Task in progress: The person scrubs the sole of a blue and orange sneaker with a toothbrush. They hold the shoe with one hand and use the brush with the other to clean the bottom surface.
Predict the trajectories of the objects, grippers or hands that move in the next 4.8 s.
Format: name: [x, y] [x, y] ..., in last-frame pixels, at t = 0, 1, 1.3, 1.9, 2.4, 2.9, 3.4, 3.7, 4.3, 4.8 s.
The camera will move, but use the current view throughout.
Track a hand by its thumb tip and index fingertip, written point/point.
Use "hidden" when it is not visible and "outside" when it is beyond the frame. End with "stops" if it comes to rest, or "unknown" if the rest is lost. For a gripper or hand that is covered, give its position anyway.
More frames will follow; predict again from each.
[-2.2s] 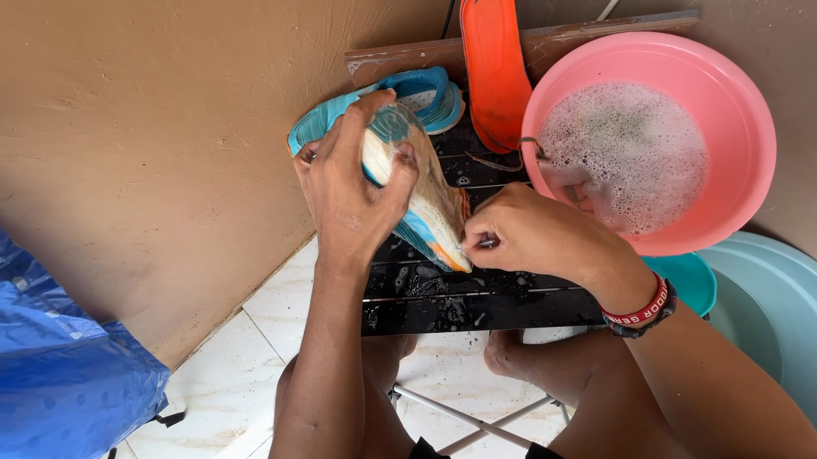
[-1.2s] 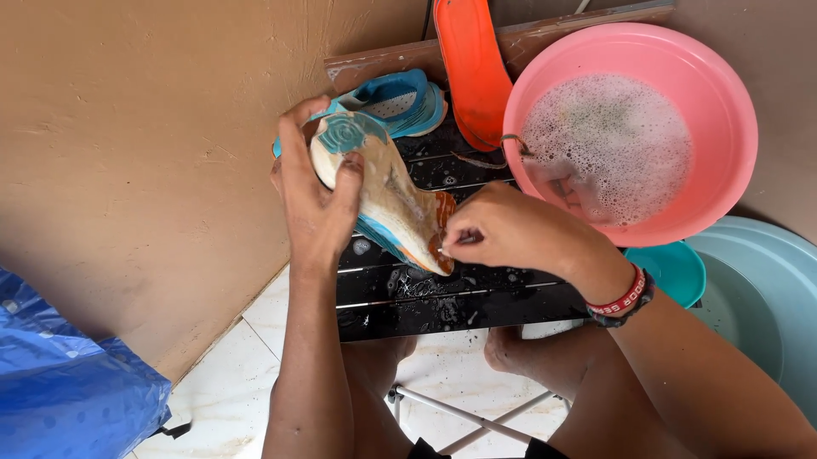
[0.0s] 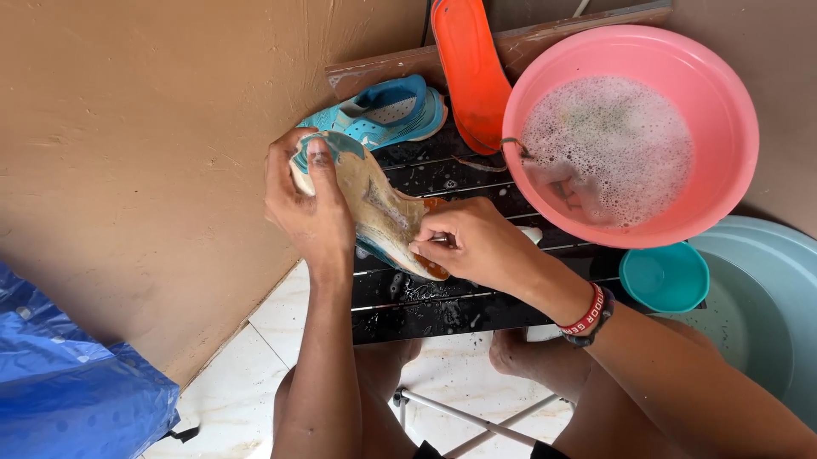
small thin cleaning tool: [419, 244] [420, 244] [417, 247] [430, 229] [428, 232] [428, 233] [429, 232] [428, 234] [418, 245] [418, 243]
left hand: [314, 142]/[315, 134] [308, 144]/[312, 136] [298, 145]/[309, 138] [298, 142]/[302, 138] [290, 152]/[301, 141] stops
right hand: [419, 247]/[431, 257] [417, 251]/[415, 257] [415, 251]/[409, 249] [433, 237]/[437, 230] [430, 238]/[438, 236] [428, 242]/[436, 240] [430, 241]/[438, 237] [428, 245]/[435, 240] [422, 255]/[429, 252] [420, 257]/[424, 248]

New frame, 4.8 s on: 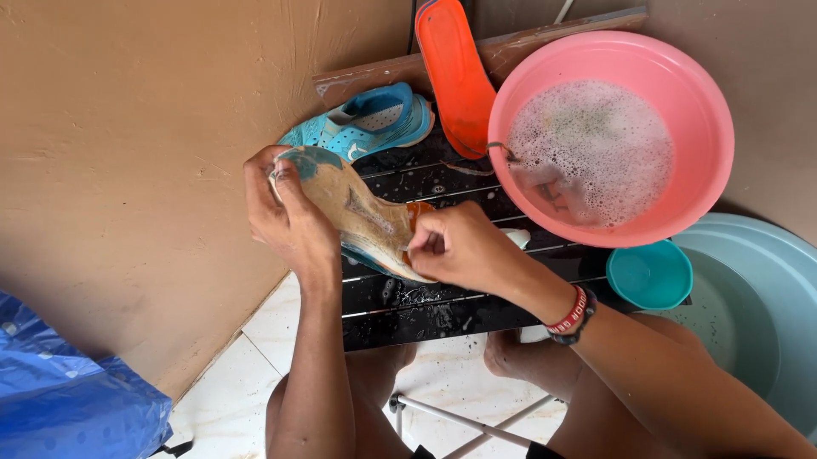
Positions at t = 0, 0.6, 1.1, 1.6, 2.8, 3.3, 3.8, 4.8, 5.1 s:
small thin cleaning tool: [407, 249] [406, 250] [411, 238] [406, 244] [404, 235] [403, 240] [396, 250] [398, 236] [400, 228]
left hand: [278, 164]/[289, 151] [282, 165]/[295, 153] [288, 167]/[300, 151] [287, 169]/[300, 150] [291, 169]/[303, 153] [292, 171]/[305, 153] [302, 173]/[313, 150] [309, 168]/[323, 145] [301, 167]/[314, 143]
right hand: [410, 262]/[413, 253] [406, 261]/[410, 255] [410, 250]/[416, 242] [403, 260]/[413, 256] [404, 244]/[410, 237] [404, 251]/[408, 245] [398, 257]/[403, 252] [398, 247]/[401, 243] [402, 239]/[407, 230]

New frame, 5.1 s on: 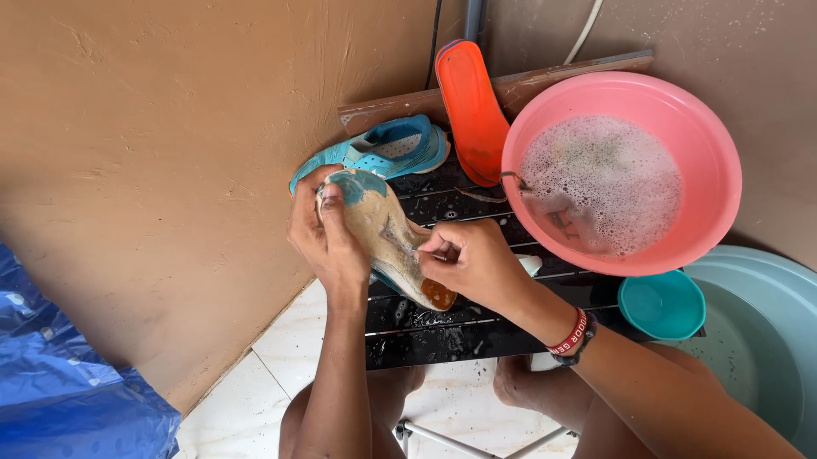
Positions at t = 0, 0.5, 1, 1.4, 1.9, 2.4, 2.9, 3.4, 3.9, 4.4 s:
small thin cleaning tool: [417, 250] [407, 261] [407, 261] [403, 266] [412, 277] [404, 267] [405, 269] [412, 280] [406, 259] [409, 270]
left hand: [331, 191]/[343, 168] [327, 189]/[340, 167] [325, 189]/[339, 167] [326, 191]/[340, 170] [326, 193]/[342, 170] [333, 195]/[351, 171] [337, 195]/[353, 172] [337, 197]/[354, 174] [341, 198]/[361, 177] [350, 198]/[364, 179]
right hand: [419, 260]/[425, 252] [407, 268]/[412, 264] [408, 266]/[412, 264] [406, 271]/[408, 271] [414, 285]/[413, 291] [411, 272]/[414, 287] [410, 272]/[425, 290] [420, 283]/[430, 298] [415, 261]/[421, 279] [422, 270]/[427, 287]

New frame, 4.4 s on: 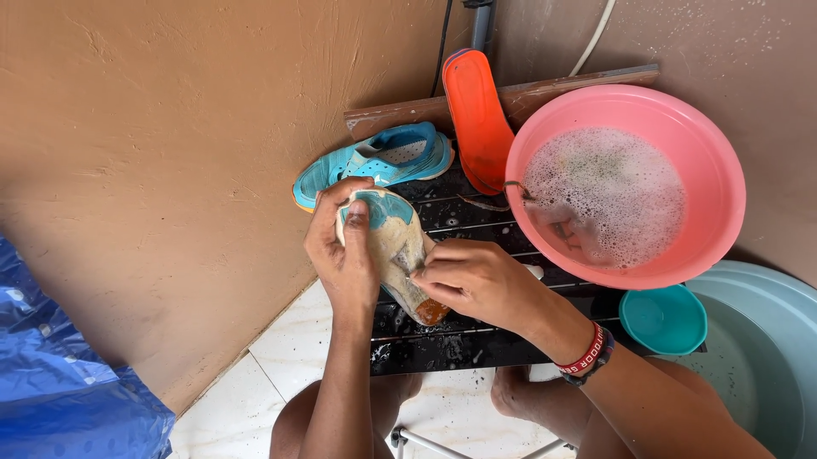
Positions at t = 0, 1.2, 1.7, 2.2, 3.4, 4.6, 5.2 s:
blue and orange sneaker: [394, 254] [399, 252] [401, 252] [400, 252] [404, 253] [417, 248] [419, 247]
small thin cleaning tool: [411, 275] [411, 275] [414, 276] [413, 275] [415, 275] [430, 253] [432, 243]
left hand: [354, 201]/[369, 184] [365, 201]/[385, 183] [366, 202]/[387, 183] [366, 202]/[386, 184] [368, 205]/[388, 186] [375, 208]/[395, 173] [376, 206]/[396, 173]
right hand: [424, 276]/[429, 294] [424, 276]/[433, 291] [426, 277]/[445, 295] [426, 272]/[442, 293] [424, 283]/[426, 294] [438, 253]/[439, 270] [445, 244]/[447, 263]

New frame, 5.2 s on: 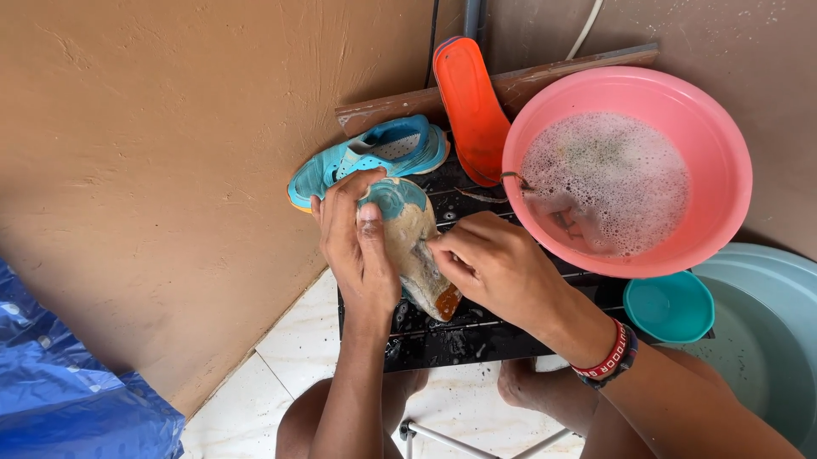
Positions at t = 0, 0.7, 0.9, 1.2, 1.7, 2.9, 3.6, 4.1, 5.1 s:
right hand: [439, 241]/[442, 261] [444, 239]/[429, 238] [445, 246]/[435, 253] [446, 243]/[442, 254] [443, 245]/[435, 254] [430, 251]/[430, 266] [429, 248]/[428, 252] [426, 248]/[424, 254] [429, 242]/[427, 244]

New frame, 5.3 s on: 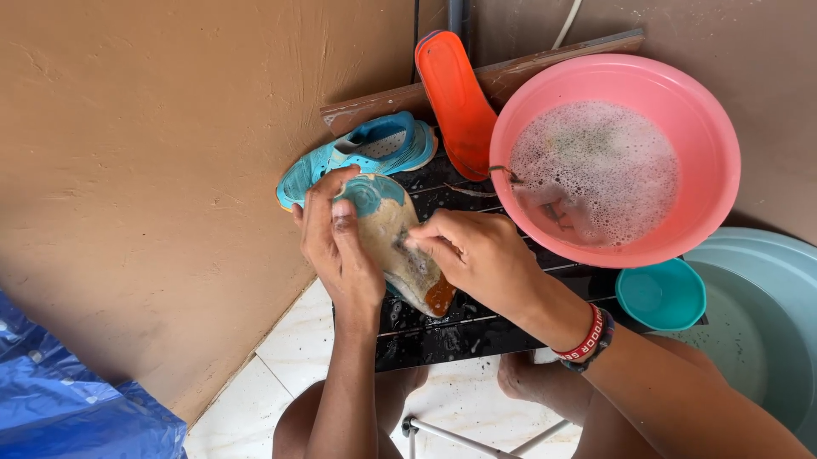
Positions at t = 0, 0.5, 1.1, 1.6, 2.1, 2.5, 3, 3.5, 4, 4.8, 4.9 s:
blue and orange sneaker: [394, 242] [394, 245] [386, 241] [385, 242] [381, 242] [378, 241] stops
small thin cleaning tool: [406, 237] [408, 237] [416, 264] [404, 256] [414, 274] [420, 285] [407, 275] [418, 286] [427, 282] [428, 270] [426, 284]
left hand: [337, 204]/[358, 170] [337, 206]/[359, 169] [328, 197]/[340, 168] [330, 196]/[344, 167] [321, 197]/[335, 166] [312, 195]/[325, 168] [317, 193]/[330, 165] [317, 193]/[329, 165] [314, 191]/[316, 170] stops
right hand: [415, 236]/[416, 241] [415, 233]/[419, 242] [430, 262]/[444, 272] [419, 256]/[437, 270] [434, 271]/[424, 282] [435, 279]/[435, 287] [417, 270]/[443, 284] [433, 285]/[451, 299] [425, 282]/[438, 296] [433, 271]/[443, 279] [424, 288]/[435, 302]

